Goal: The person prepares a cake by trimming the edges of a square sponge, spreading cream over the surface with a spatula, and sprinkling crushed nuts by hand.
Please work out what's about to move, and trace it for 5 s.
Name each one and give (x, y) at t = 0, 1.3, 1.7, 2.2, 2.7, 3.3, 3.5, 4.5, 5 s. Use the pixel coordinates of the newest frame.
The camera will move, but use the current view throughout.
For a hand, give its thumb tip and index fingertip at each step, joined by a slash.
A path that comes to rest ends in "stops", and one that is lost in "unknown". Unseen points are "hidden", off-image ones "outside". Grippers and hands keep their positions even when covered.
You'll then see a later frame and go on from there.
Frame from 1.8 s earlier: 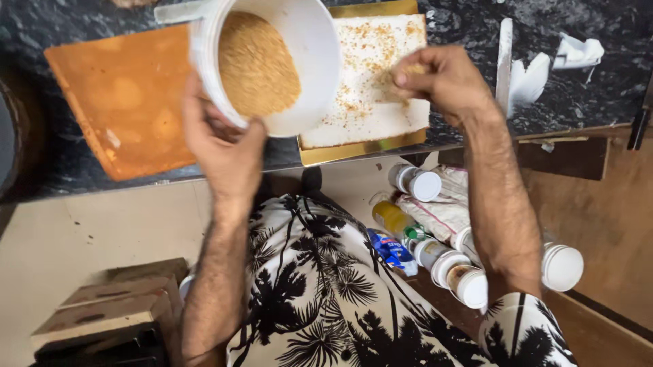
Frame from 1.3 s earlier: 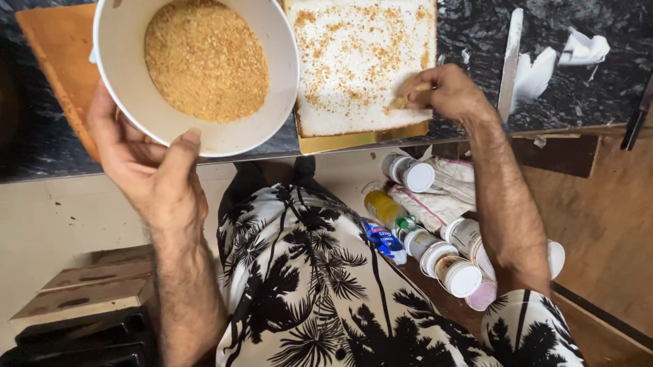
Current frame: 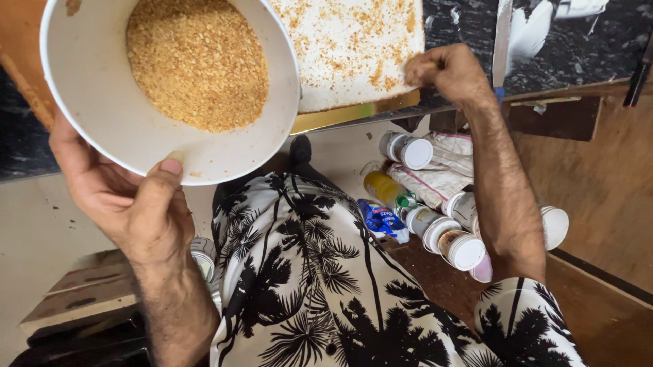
white tub of crushed nuts: (171, 66) (111, 111) (102, 111) (105, 102) (96, 94) (111, 90) (56, 102) outside hidden
left hand: (172, 157)/(88, 105) (145, 174)/(32, 131) (140, 177)/(22, 133) (137, 176)/(30, 132) (130, 186)/(33, 147) (139, 176)/(40, 130) (102, 179)/(2, 137) outside outside
right hand: (417, 72)/(411, 72) (325, 83)/(320, 83) (328, 77)/(316, 84) (361, 16)/(354, 9) (441, 20)/(429, 22) outside outside (367, 60)/(384, 26) (342, 71)/(348, 55)

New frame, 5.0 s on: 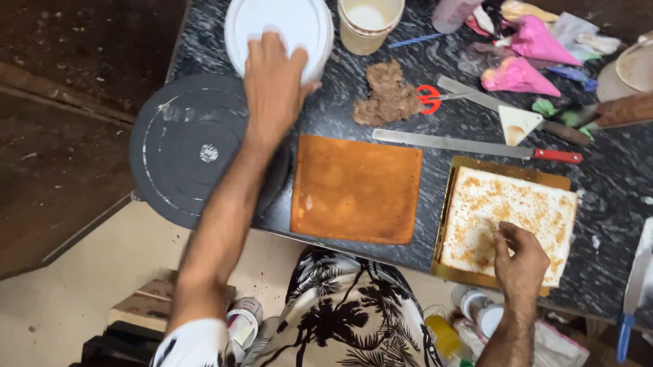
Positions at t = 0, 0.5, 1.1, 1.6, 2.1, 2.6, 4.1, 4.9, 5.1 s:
square golden-brown sponge layer: (356, 190) (356, 190) (368, 210) (500, 251) (485, 241) (463, 235) (404, 208) (400, 181) (391, 186)
cream-covered cake on gold board: (508, 226) (508, 226) (508, 226) (508, 226) (508, 226) (508, 226) (458, 188) (453, 172) (448, 183)
left hand: (311, 93)/(298, 69) (323, 134)/(310, 121) (314, 199)/(297, 191) (419, 244)/(406, 217) (438, 225)/(422, 200) (435, 233)/(402, 196) (400, 142)/(374, 139) (461, 219)/(437, 172) (465, 173)/(440, 140)
right hand: (498, 234)/(504, 224) (471, 255)/(484, 233) (399, 231)/(411, 195) (544, 270)/(547, 230) (548, 261)/(555, 231) (488, 240)/(531, 213) (461, 285)/(446, 270) (471, 214)/(468, 205) (486, 212)/(479, 202)

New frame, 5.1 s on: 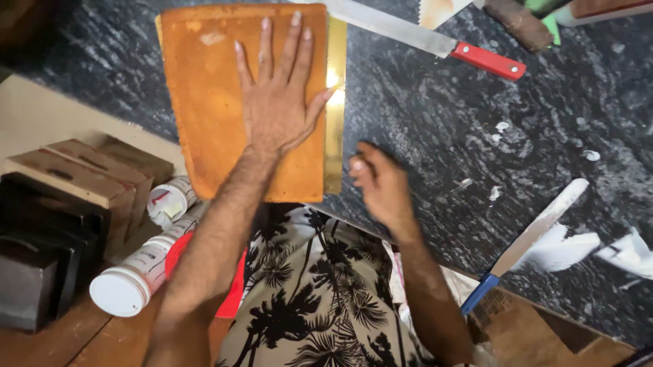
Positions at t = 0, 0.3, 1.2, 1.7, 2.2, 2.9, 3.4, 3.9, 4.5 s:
long red-handled knife: (408, 34) (368, 27) (355, 166) (297, 140) (284, 138) (301, 170) (335, 158) (307, 154) (298, 113)
flat sponge crust shaving: hidden hidden hidden hidden hidden (281, 102) (350, 81) stops
left hand: (335, 97)/(306, 39) (341, 96)/(314, 35) (328, 113)/(314, 56) (249, 81)/(224, 29) (257, 67)/(241, 17) (260, 72)/(242, 21) (286, 58)/(267, 17) (250, 47)/(247, 24) (260, 49)/outside
right hand: (364, 159)/(366, 145) (463, 84)/(480, 53) (353, 245)/(365, 225) (297, 247)/(312, 220) (291, 233)/(295, 196) (301, 235)/(312, 207) (321, 254)/(332, 238) (303, 250)/(318, 225) (313, 217)/(315, 185)

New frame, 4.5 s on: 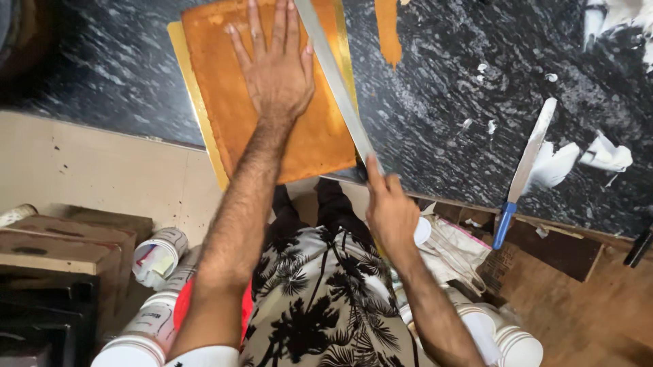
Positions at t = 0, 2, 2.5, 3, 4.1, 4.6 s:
square golden-brown sponge layer: (270, 90) (270, 90) (270, 90) (270, 90) (240, 62) (270, 85)
cream-covered cake on gold board: (347, 66) (347, 66) (347, 66) (347, 66) (146, 89) (256, 165)
long red-handled knife: (342, 97) (344, 149) (345, 143) (340, 137) (359, 99) (364, 131)
right hand: (371, 186)/(369, 156) (351, 214)/(360, 199) (351, 202)/(359, 186) (346, 194)/(354, 174) (367, 193)/(373, 190) (357, 203)/(362, 207)

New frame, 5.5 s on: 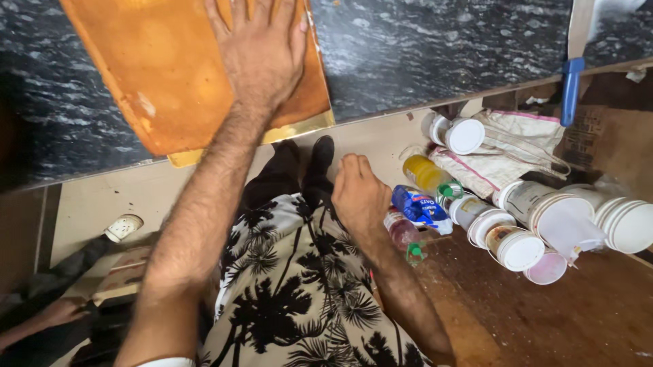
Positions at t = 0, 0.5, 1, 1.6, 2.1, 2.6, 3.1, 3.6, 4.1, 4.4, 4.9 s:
square golden-brown sponge layer: (199, 56) (199, 56) (199, 56) (199, 56) (199, 56) (199, 56) (170, 42) (125, 11) (133, 114) (188, 72) (195, 69)
cream-covered cake on gold board: (286, 131) (286, 131) (286, 131) (286, 131) (286, 131) (286, 131) (217, 131) (195, 119) (224, 145) (283, 52) (299, 51)
long red-handled knife: (330, 102) (324, 93) (323, 78) (322, 97) (320, 91) (316, 90) (297, 66) (310, 107) (291, 71) (316, 51) (307, 88)
thin sponge edge strip: hidden hidden hidden (309, 36) outside stops
right hand: (340, 165)/(344, 163) (334, 151)/(339, 148) (332, 138)/(338, 133) (339, 165)/(345, 166) (336, 152)/(340, 155) (334, 164)/(339, 161) (326, 164)/(330, 161) (320, 156)/(329, 157) (312, 166)/(315, 136) (341, 153)/(347, 120) (325, 175)/(338, 166)

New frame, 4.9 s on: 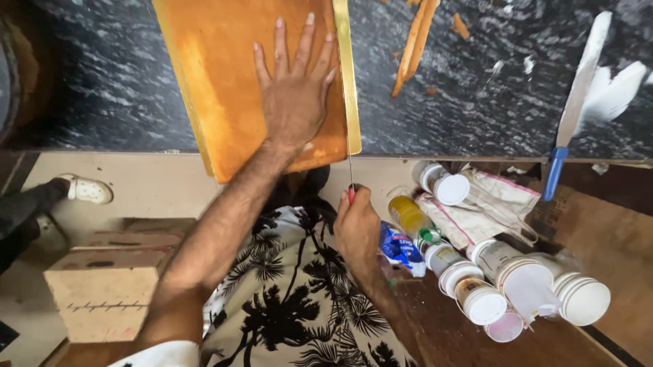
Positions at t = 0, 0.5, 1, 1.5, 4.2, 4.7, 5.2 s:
square golden-brown sponge layer: (260, 76) (260, 76) (260, 76) (260, 76) (260, 76) (231, 62) (248, 77)
cream-covered cake on gold board: (349, 82) (349, 82) (349, 82) (349, 82) (349, 82) (320, 61) (324, 54)
long red-handled knife: (346, 117) (343, 131) (344, 130) (340, 105) (329, 117) (368, 111) (390, 96)
thin sponge edge strip: hidden hidden hidden hidden (355, 75) (370, 48) (432, 37)
right hand: (345, 194)/(357, 188) (344, 206)/(357, 203) (343, 191)/(353, 189) (340, 163)/(351, 162) (339, 183)/(348, 183) (360, 178)/(370, 173) (383, 185)/(391, 188)

